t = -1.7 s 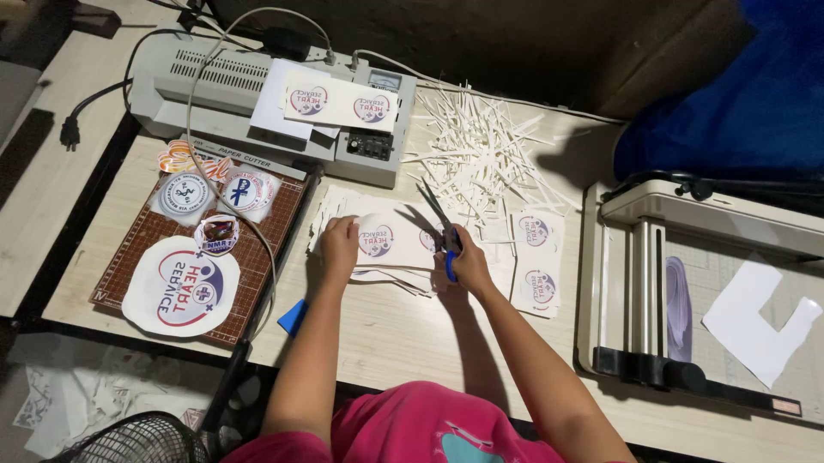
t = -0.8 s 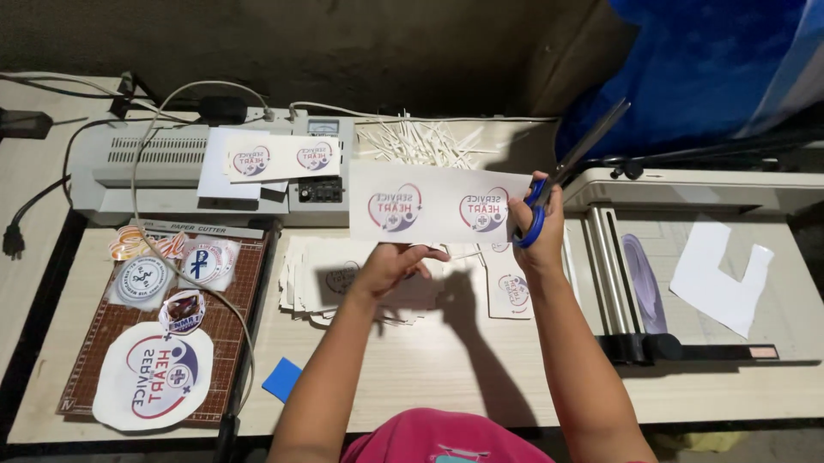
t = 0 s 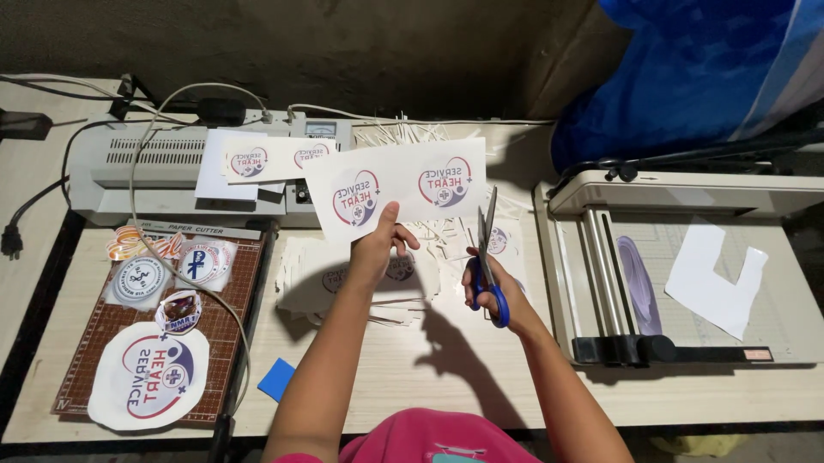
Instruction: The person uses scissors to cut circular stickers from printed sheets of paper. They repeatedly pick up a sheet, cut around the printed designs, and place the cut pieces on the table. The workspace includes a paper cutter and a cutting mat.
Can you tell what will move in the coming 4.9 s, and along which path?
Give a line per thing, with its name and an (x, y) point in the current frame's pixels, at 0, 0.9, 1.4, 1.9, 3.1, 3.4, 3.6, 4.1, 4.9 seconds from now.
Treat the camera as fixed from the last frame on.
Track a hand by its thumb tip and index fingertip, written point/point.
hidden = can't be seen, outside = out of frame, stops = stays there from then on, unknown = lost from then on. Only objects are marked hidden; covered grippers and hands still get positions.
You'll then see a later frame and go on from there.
blue-handled scissors: (483, 258) (485, 246) (475, 249) (486, 231) (456, 285) (457, 285) (463, 274) (470, 283) (484, 301)
white sheet with two heart logos: (399, 188) (409, 199) (405, 212) (424, 273) (416, 161) (419, 164) (430, 176) (435, 179) (456, 203)
left hand: (393, 202)/(404, 206) (402, 209)/(412, 239) (397, 224)/(405, 238) (407, 271)/(405, 279) (397, 197)/(391, 217) (399, 201)/(398, 216) (408, 208)/(404, 226) (415, 212)/(416, 223) (431, 227)/(434, 230)
right hand: (484, 301)/(468, 247) (476, 278)/(468, 244) (458, 270)/(462, 250) (463, 262)/(467, 228) (451, 325)/(441, 285) (444, 312)/(442, 287) (447, 300)/(446, 277) (449, 293)/(448, 268) (456, 279)/(457, 254)

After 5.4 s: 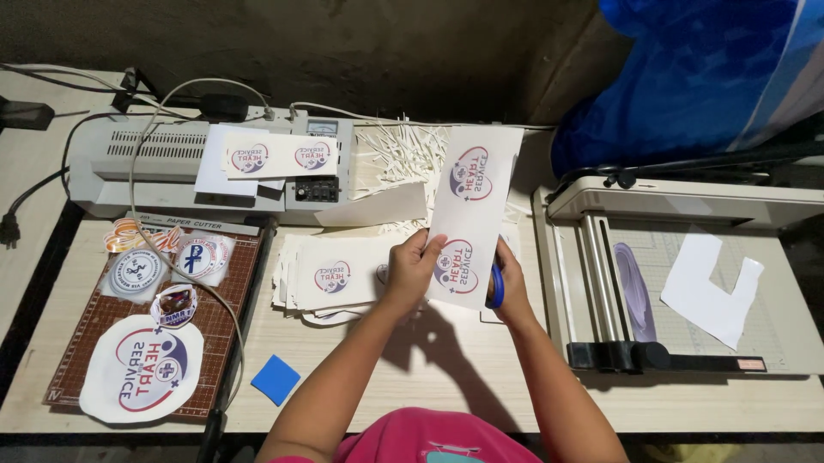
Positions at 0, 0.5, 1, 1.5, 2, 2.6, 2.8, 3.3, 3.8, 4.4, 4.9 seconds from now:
blue-handled scissors: (496, 283) (491, 263) (536, 225) (499, 248) (471, 270) (481, 262) (479, 262) (485, 259) (495, 236) (460, 270) (458, 274)
white sheet with two heart logos: (469, 216) (452, 237) (448, 247) (399, 213) (397, 217) (411, 225) (412, 226) (405, 218) (444, 197) (433, 149) (431, 153)
left hand: (443, 238)/(443, 248) (427, 250)/(432, 253) (438, 269)/(433, 287) (426, 224)/(428, 270) (424, 223)/(422, 271) (434, 234)/(425, 277) (433, 235)/(427, 274) (418, 244)/(408, 273) (421, 221)/(420, 223) (408, 180)/(400, 196) (408, 188)/(399, 206)
right hand: (470, 262)/(479, 229) (476, 254)/(468, 240) (509, 233)/(528, 213) (484, 274)/(486, 232) (471, 311)/(454, 264) (474, 294)/(464, 256) (462, 287)/(463, 261) (504, 282)/(459, 267) (466, 256)/(479, 227) (460, 313)/(445, 262) (445, 301)/(442, 273)

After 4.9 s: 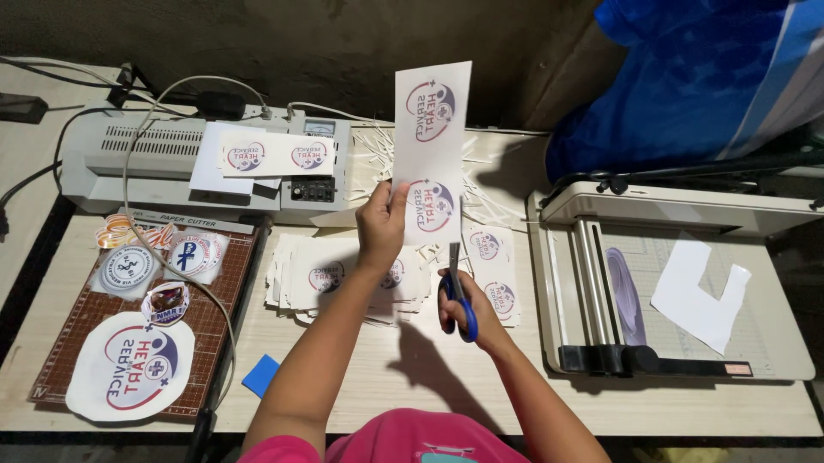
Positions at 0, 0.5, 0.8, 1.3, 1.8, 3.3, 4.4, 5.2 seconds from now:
blue-handled scissors: (455, 275) (470, 277) (482, 296) (491, 292) (495, 283) (524, 234) (469, 273) (463, 286)
white sheet with two heart logos: (430, 154) (453, 178) (463, 199) (469, 217) (468, 233) (425, 231) (401, 220) (395, 225)
left hand: (407, 189)/(397, 207) (423, 205)/(417, 218) (430, 222)/(430, 224) (440, 237)/(442, 238) (442, 251)/(443, 250) (446, 251)/(430, 293) (413, 219)/(404, 261) (408, 238)/(404, 267)
right hand: (442, 302)/(439, 274) (450, 284)/(454, 277) (455, 281)/(454, 258) (464, 272)/(472, 242) (473, 259)/(475, 236) (491, 245)/(510, 222) (458, 304)/(453, 272) (465, 301)/(450, 285)

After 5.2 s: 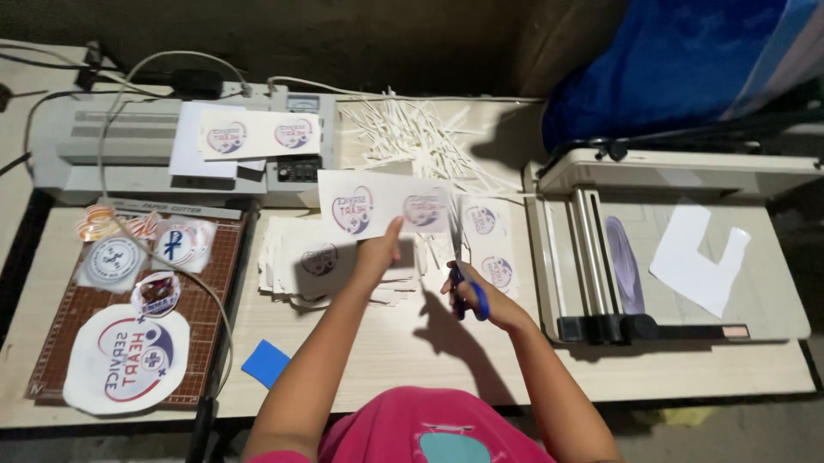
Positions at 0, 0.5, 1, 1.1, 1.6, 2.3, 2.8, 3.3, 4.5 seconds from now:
blue-handled scissors: (458, 268) (517, 274) (514, 260) (514, 260) (509, 256) (528, 259) (522, 248) (530, 250) (458, 223)
white sheet with two heart logos: (386, 207) (499, 218) (517, 216) (517, 216) (519, 206) (525, 205) (526, 203) (507, 216) (458, 279)
white sheet with two heart logos: (386, 167) (386, 167) (386, 167) (386, 167) (386, 167) (386, 167) (386, 167) (386, 167) (362, 242)
stack of trimmed logo sheets: (489, 247) (489, 247) (489, 247) (489, 247) (545, 162) (546, 170) (540, 170) (508, 205) (458, 282)
left hand: (401, 221)/(398, 250) (468, 269)/(469, 272) (476, 268)/(454, 252) (473, 266)/(451, 257) (494, 270)/(478, 253) (490, 257)/(481, 243) (483, 264)/(470, 248) (482, 270)/(473, 255) (398, 274)/(390, 250)
right hand: (461, 283)/(445, 267) (504, 269)/(526, 257) (497, 266)/(522, 257) (499, 267)/(524, 256) (496, 267)/(517, 252) (511, 265)/(522, 251) (528, 269)/(532, 240) (527, 257)/(536, 232) (441, 222)/(452, 216)

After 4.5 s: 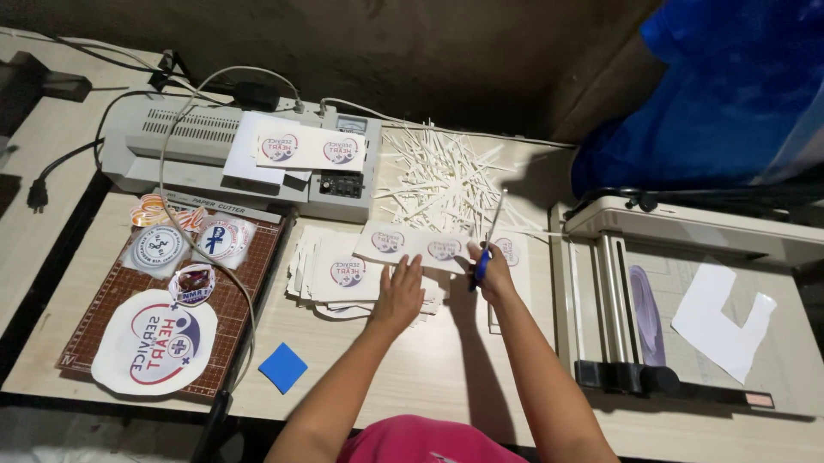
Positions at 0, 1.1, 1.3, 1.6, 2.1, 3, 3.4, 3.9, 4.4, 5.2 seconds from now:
blue-handled scissors: (485, 250) (515, 235) (519, 238) (481, 280) (476, 273) (487, 268) (474, 273) (463, 240) (481, 248) (454, 289)
white sheet with two heart logos: (415, 247) (441, 232) (426, 223) (406, 205) (424, 211) (435, 227) (421, 225) (429, 257) (422, 193) (419, 174)
left hand: (423, 291)/(418, 266) (427, 242)/(428, 247) (415, 238)/(422, 252) (390, 218)/(405, 232) (401, 223)/(412, 230) (412, 236)/(419, 248) (399, 233)/(408, 257) (419, 264)/(411, 276) (409, 219)/(408, 225) (407, 210)/(406, 211)
right hand: (470, 246)/(480, 243) (494, 249)/(512, 226) (493, 250)/(509, 226) (467, 311)/(469, 272) (474, 302)/(460, 270) (475, 288)/(473, 265) (469, 287)/(461, 272) (445, 257)/(452, 229) (461, 276)/(465, 251) (443, 317)/(441, 291)

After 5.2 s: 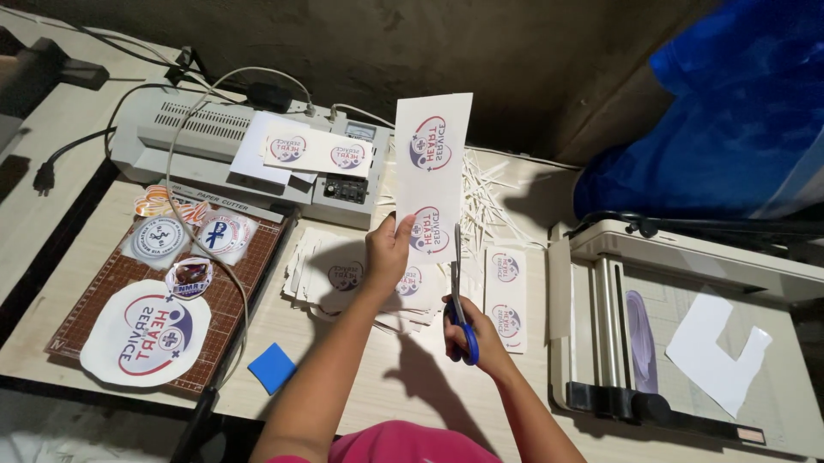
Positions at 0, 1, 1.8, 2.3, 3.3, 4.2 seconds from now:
blue-handled scissors: (456, 300) (479, 296) (480, 295) (480, 298) (509, 217) (480, 296)
white sheet with two heart logos: (430, 180) (456, 214) (451, 225) (456, 243) (438, 285) (415, 222)
left hand: (413, 218)/(412, 220) (434, 244)/(438, 254) (435, 254)/(440, 260) (438, 270)/(445, 272) (413, 295)/(414, 299) (433, 231)/(435, 268)
right hand: (444, 327)/(443, 301) (460, 305)/(459, 284) (454, 292)/(456, 270) (461, 285)/(466, 259) (489, 238)/(495, 212) (471, 331)/(467, 284)

